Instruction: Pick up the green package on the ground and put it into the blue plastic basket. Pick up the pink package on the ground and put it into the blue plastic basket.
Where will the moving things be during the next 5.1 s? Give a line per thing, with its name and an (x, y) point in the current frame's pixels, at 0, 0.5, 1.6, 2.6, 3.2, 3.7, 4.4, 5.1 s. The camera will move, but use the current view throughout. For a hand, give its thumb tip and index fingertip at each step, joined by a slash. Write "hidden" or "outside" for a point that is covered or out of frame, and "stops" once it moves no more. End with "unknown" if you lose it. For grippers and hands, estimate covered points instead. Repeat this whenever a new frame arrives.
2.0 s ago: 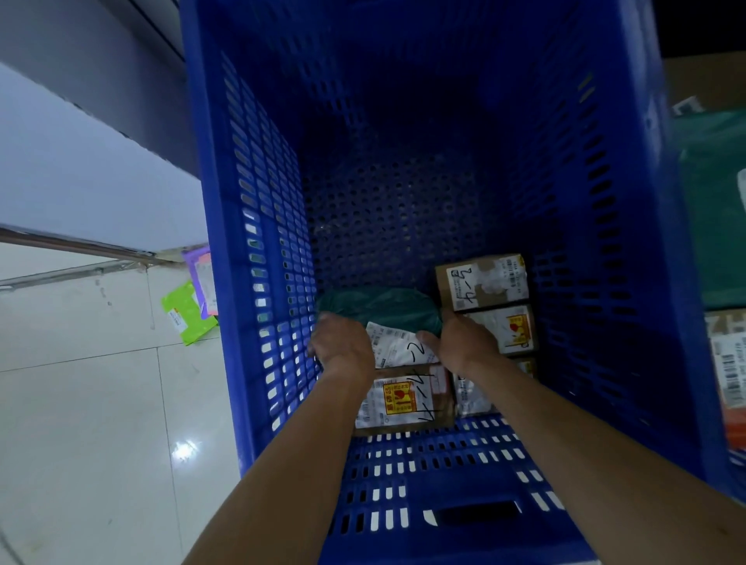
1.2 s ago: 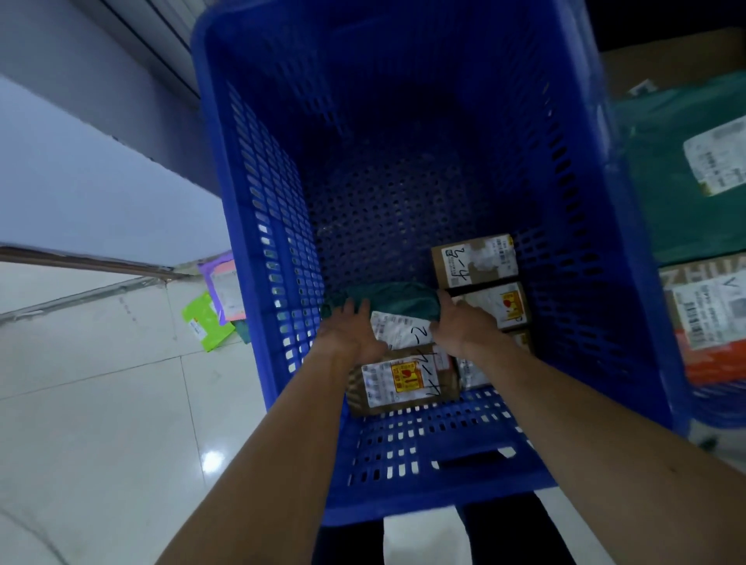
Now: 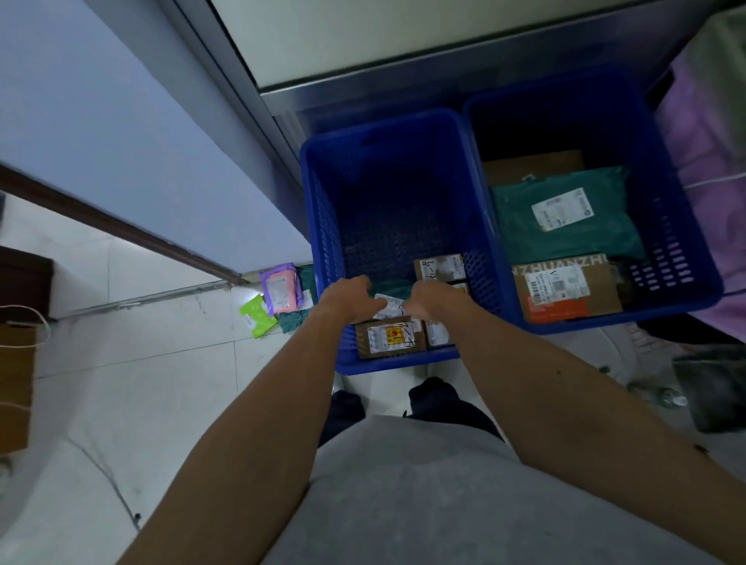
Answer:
pink package: (281, 290) (281, 290) (281, 290) (280, 292) (267, 301) (233, 291) (255, 280) (302, 291)
left hand: (382, 299)/(366, 284) (262, 307)/(258, 307) (223, 319)/(228, 321) (274, 307)/(276, 308) (269, 299)/(268, 305) (231, 295)/(234, 291) (247, 276)/(255, 270) (266, 280)/(275, 277)
right hand: (410, 301)/(423, 314) (309, 302)/(313, 311) (270, 329)/(280, 332) (288, 303)/(291, 303) (269, 301)/(271, 302) (248, 304)/(247, 306) (265, 260)/(273, 261) (330, 305)/(338, 294)

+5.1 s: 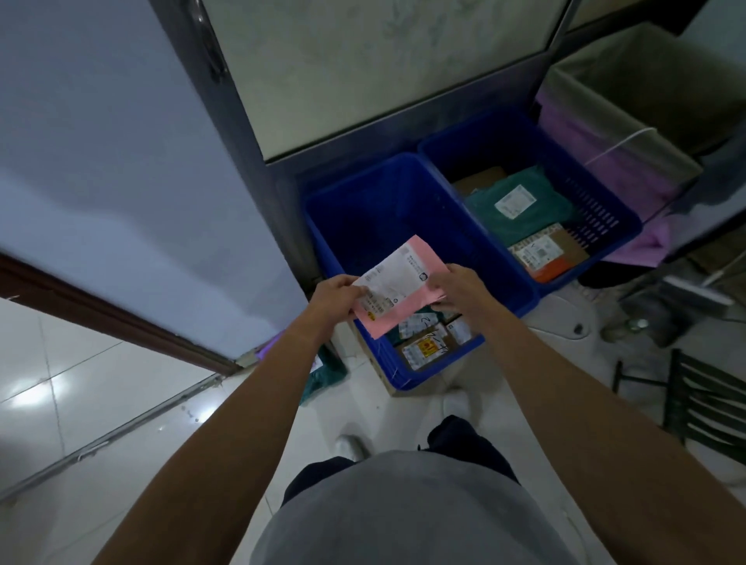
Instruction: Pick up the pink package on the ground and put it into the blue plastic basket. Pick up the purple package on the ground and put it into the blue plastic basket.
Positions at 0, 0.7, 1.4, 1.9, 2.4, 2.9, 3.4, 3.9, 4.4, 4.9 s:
pink package: (399, 287) (444, 290) (429, 339) (428, 343) stops
purple package: (269, 346) (269, 346) (269, 346) (269, 346) (269, 346) (269, 346) (269, 346) (269, 346) (269, 346) (281, 358)
left hand: (364, 289)/(367, 286) (418, 287)/(414, 281) (413, 336)/(405, 336) (414, 345)/(405, 345) (432, 326)/(424, 326) (391, 326)/(391, 334) (243, 380)/(250, 386) (214, 380)/(220, 387) (257, 381)/(260, 385) (283, 381)/(284, 381)
right hand: (430, 287)/(428, 281) (471, 279)/(464, 282) (447, 325)/(446, 331) (443, 331)/(446, 335) (462, 318)/(468, 322) (427, 311)/(442, 318) (322, 364)/(332, 369) (287, 377)/(299, 382) (299, 370)/(304, 369) (300, 362)/(307, 356)

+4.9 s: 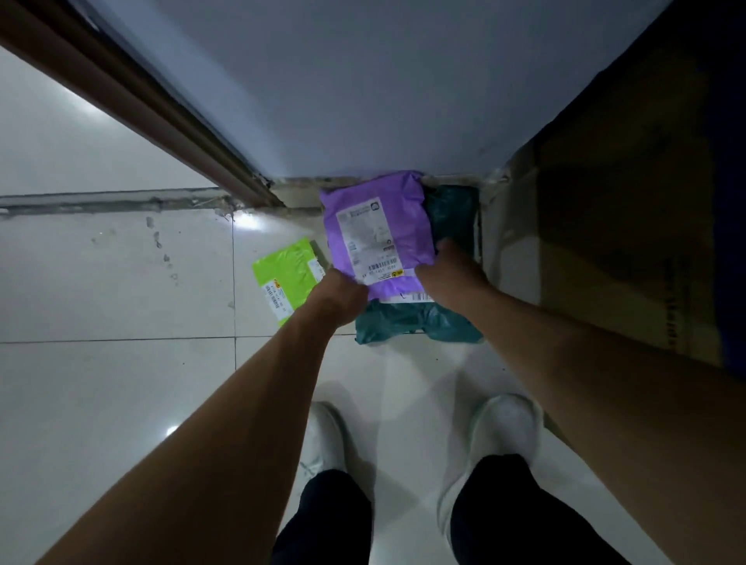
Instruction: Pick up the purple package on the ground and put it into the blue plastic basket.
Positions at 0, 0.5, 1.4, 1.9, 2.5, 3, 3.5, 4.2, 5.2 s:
purple package: (378, 234) (391, 233) hidden hidden hidden hidden hidden hidden outside
right hand: (418, 266)/(434, 258) (429, 249)/(423, 249) unknown

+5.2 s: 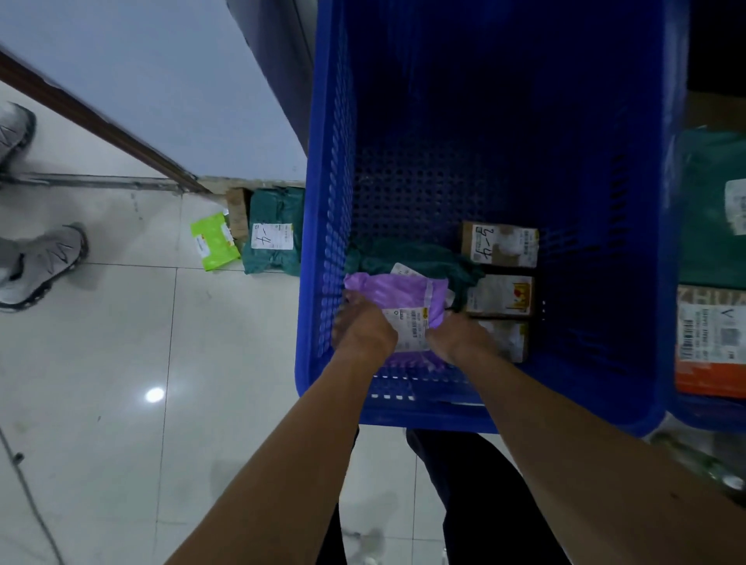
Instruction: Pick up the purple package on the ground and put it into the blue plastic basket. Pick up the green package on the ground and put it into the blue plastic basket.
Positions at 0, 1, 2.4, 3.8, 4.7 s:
left hand: (382, 330)/(345, 293) (399, 338)/(380, 333) outside (155, 263)/(165, 261) (261, 261)/(266, 251)
right hand: (427, 328)/(445, 324) (443, 337)/(454, 320) (225, 404)/(230, 459) (256, 294)/(261, 294) (283, 253)/(298, 250)

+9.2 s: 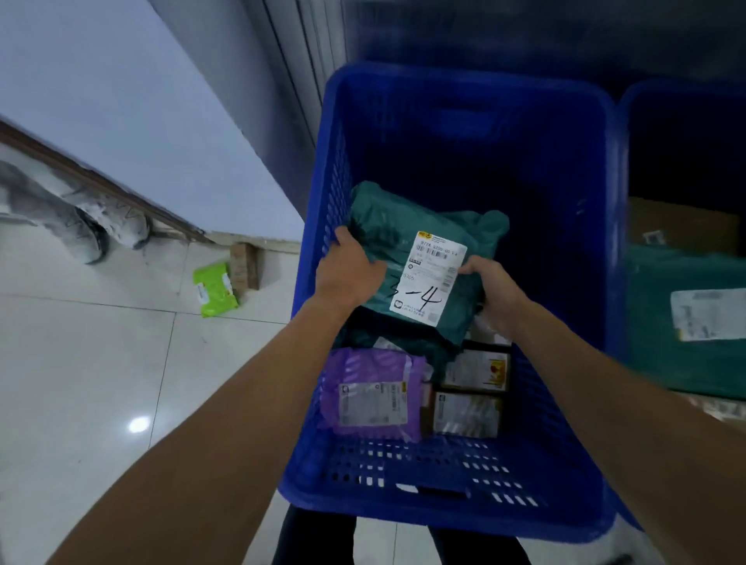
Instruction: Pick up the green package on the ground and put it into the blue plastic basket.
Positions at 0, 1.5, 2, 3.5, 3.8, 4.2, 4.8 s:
large dark green package: (417, 266) (398, 298) (395, 305) (395, 305) (395, 305) (395, 305) hidden
left hand: (377, 259)/(344, 234) (374, 319)/(364, 271) (390, 333)/(369, 322) outside outside outside (149, 333)/(158, 340)
right hand: (455, 272)/(444, 271) (423, 312)/(455, 279) (418, 335)/(437, 319) outside/(167, 508) (30, 498)/(115, 461) (12, 409)/(68, 373) (189, 328)/(206, 326)

